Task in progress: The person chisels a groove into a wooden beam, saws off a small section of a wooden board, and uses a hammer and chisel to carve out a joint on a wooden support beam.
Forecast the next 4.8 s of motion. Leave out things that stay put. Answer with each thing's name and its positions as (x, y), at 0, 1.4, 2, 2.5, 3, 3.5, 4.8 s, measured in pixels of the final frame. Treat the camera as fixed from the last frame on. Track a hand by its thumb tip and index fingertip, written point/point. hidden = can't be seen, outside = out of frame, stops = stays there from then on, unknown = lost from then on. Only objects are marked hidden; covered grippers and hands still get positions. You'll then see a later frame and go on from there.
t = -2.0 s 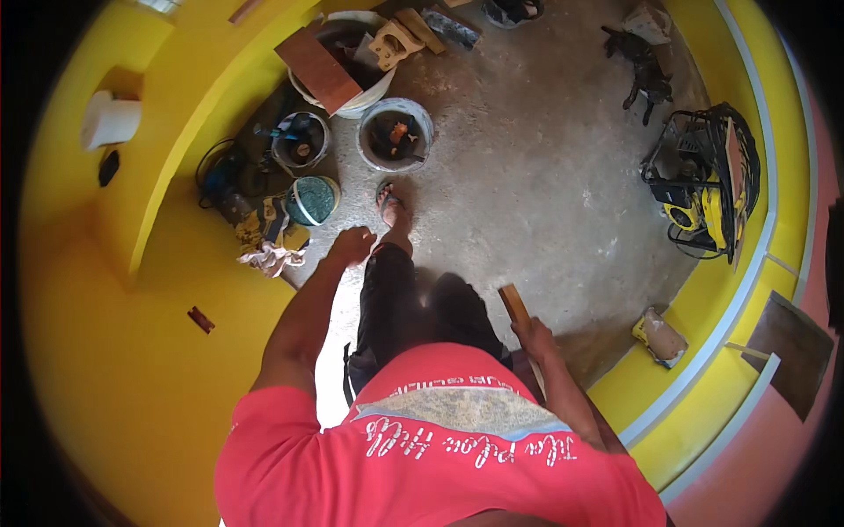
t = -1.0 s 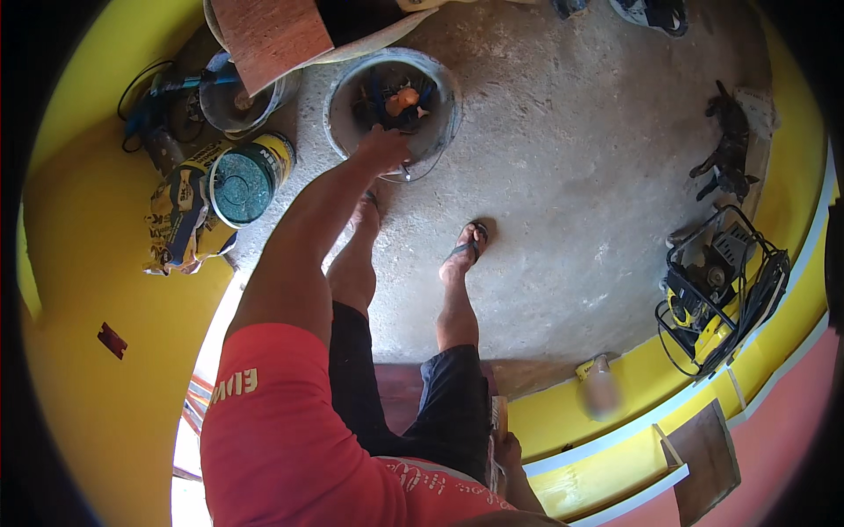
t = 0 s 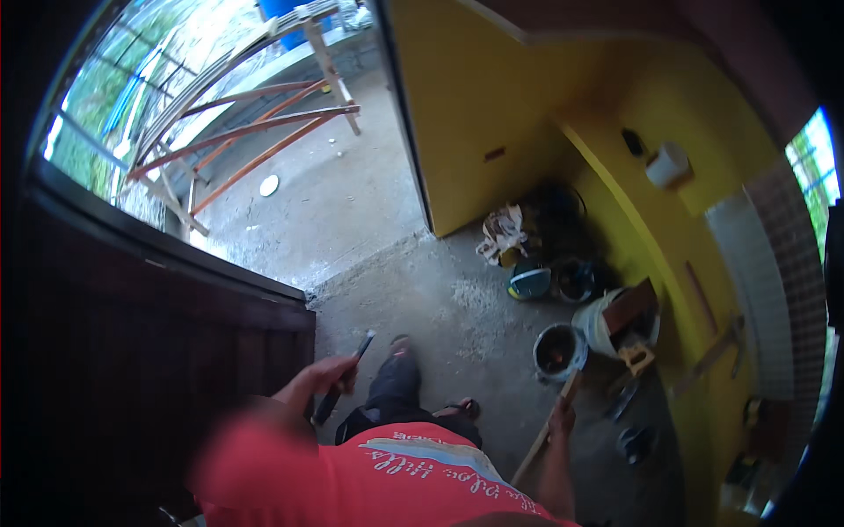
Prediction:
short wooden beam: (551, 424) (376, 111) (426, 84) (477, 64) (527, 62) (591, 60) (641, 86)
chisel with black and yellow handle: (344, 375) (276, 193) (382, 52) (423, 28) (517, 6) (558, 18) (650, 82)
left hand: (361, 357)/(357, 373) (278, 193)/(277, 198) (381, 50)/(376, 58) (424, 28)/(417, 31) (514, 7)/(510, 8) (554, 16)/(551, 17) (644, 75)/(648, 81)
right hand: (559, 397)/(560, 407) (370, 90)/(384, 100) (436, 67)/(443, 79) (494, 54)/(497, 67) (543, 59)/(543, 70) (607, 59)/(605, 69) (644, 91)/(652, 96)

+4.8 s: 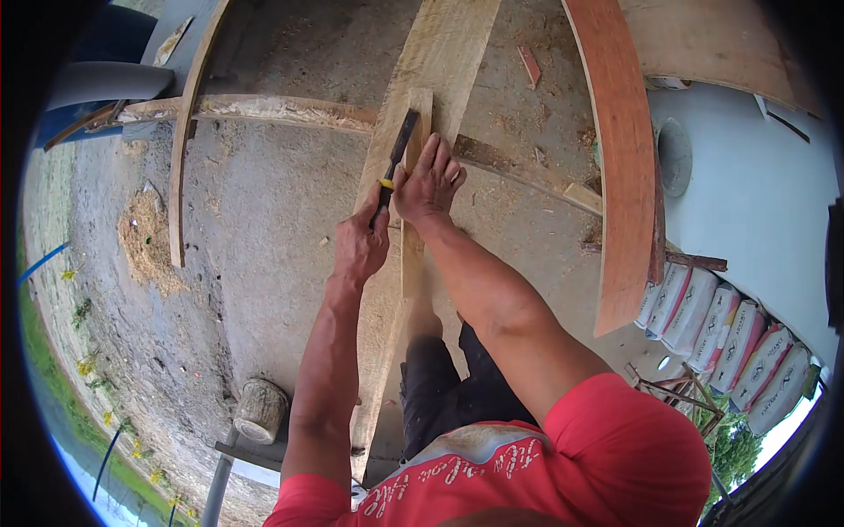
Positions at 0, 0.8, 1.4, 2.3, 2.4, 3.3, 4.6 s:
chisel with black and yellow handle: (389, 174) (391, 170) (398, 151) (404, 171) (405, 160) (409, 165) (409, 168)
left hand: (384, 212)/(377, 183) (382, 199)/(377, 175) (392, 188)/(385, 167) (403, 192)/(392, 170) (404, 189)/(393, 168) (408, 196)/(394, 176) (411, 195)/(397, 173)

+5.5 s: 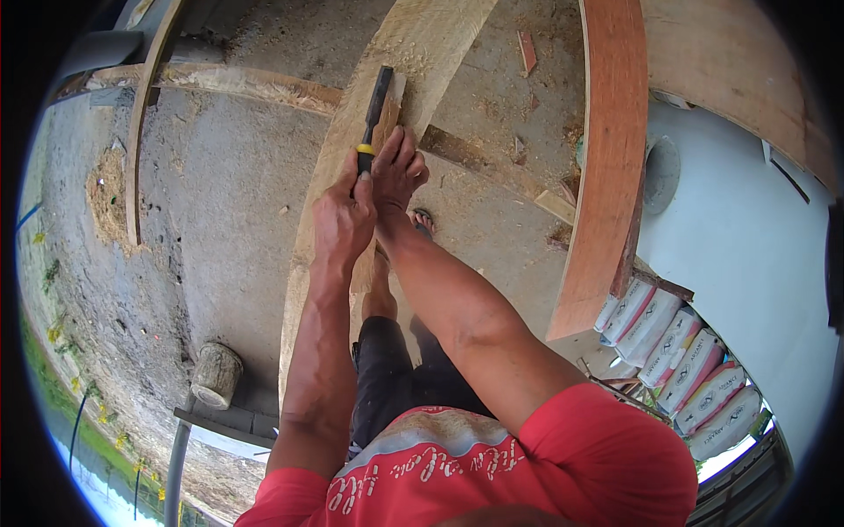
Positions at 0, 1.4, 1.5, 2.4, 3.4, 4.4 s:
short wooden beam: (380, 171) (369, 184) (370, 185) (378, 169) stops
chisel with black and yellow handle: (368, 138) (375, 147) (374, 158) (366, 226) (319, 231) (277, 342)
left hand: (362, 187)/(349, 164) (367, 183)/(358, 157) (364, 193)/(355, 167) (373, 267)/(348, 260) (333, 273)/(311, 265) (291, 368)/(291, 370)
right hand: (380, 164)/(401, 133) (368, 174)/(400, 132) (366, 175)/(404, 132) (453, 394)/(454, 383) (430, 443)/(438, 442) (373, 328)/(375, 284)

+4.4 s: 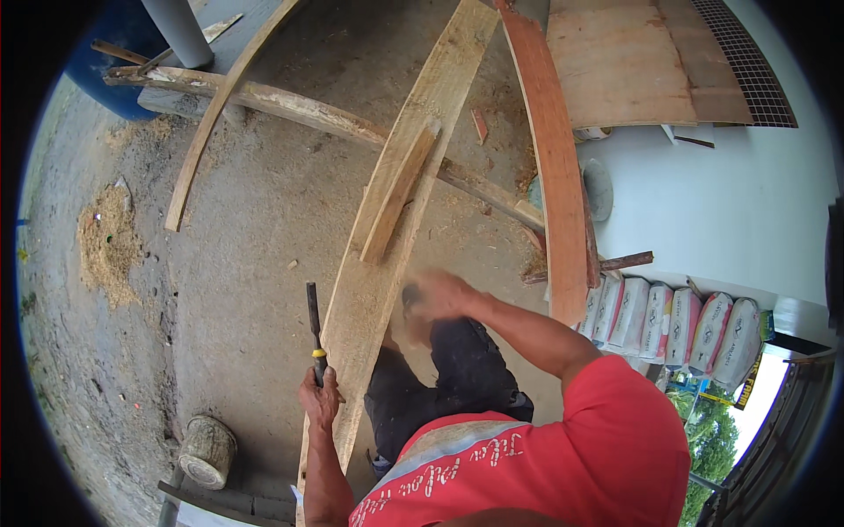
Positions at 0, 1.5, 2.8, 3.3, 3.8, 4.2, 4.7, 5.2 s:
chisel with black and yellow handle: (318, 343) (410, 166) (412, 173) (411, 170) (415, 171) (415, 161) (415, 159) (412, 155)
left hand: (334, 367)/(330, 377) (402, 186)/(404, 188) (410, 194)/(413, 200) (410, 190)/(411, 200) (411, 189)/(414, 198) (412, 180)/(415, 188) (407, 187)/(411, 194) (402, 181)/(406, 187)
right hand: (416, 312)/(412, 276) (380, 168)/(391, 183) (384, 177)/(399, 189) (384, 173)/(400, 181) (385, 176)/(402, 184) (384, 175)/(401, 183) (384, 175)/(400, 184) (379, 166)/(396, 177)

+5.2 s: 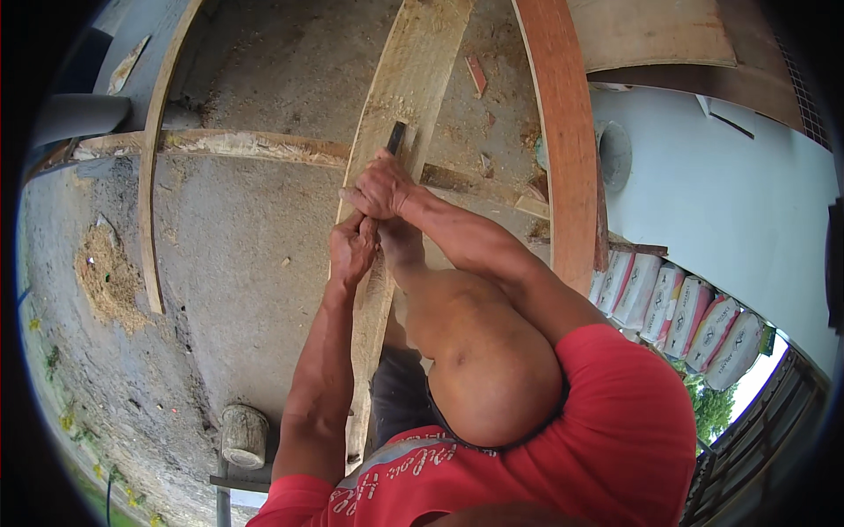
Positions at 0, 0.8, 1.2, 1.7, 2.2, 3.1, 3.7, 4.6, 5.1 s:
chisel with black and yellow handle: (381, 178) (392, 199) (389, 170) (387, 178) (386, 176) (384, 193) (388, 188) (388, 165) (385, 172)
left hand: (372, 222)/(379, 221) (387, 233)/(392, 234) (381, 215)/(382, 213) (379, 220)/(382, 215) (377, 219)/(377, 218) (378, 226)/(381, 227) (375, 221)/(377, 219) (378, 197)/(380, 202) (382, 211)/(382, 211)
right hand: (343, 203)/(368, 204) (359, 214)/(381, 217) (354, 201)/(377, 205) (353, 195)/(374, 197) (352, 191)/(374, 193) (353, 208)/(375, 212) (352, 200)/(371, 204) (355, 173)/(374, 182) (352, 190)/(375, 193)

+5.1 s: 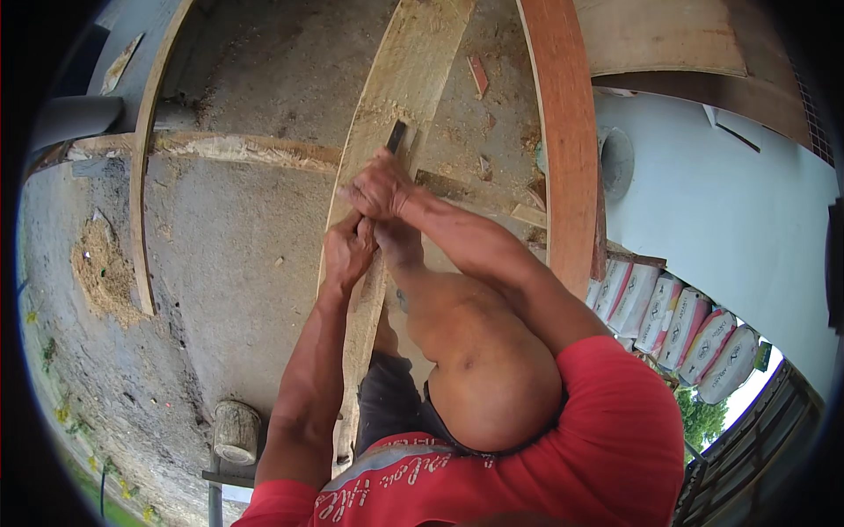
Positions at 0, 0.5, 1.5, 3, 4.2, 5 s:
chisel with black and yellow handle: (376, 177) (363, 181) (378, 199) (380, 204) (387, 177) (378, 163)
left hand: (372, 218)/(373, 217) (351, 215)/(355, 219) (367, 229)/(370, 229) (370, 236)/(369, 239) (378, 213)/(380, 212) (371, 203)/(372, 206)
right hand: (341, 196)/(366, 198) (327, 201)/(350, 206) (343, 212)/(363, 214) (346, 204)/(367, 210) (354, 187)/(376, 196) (342, 178)/(368, 183)

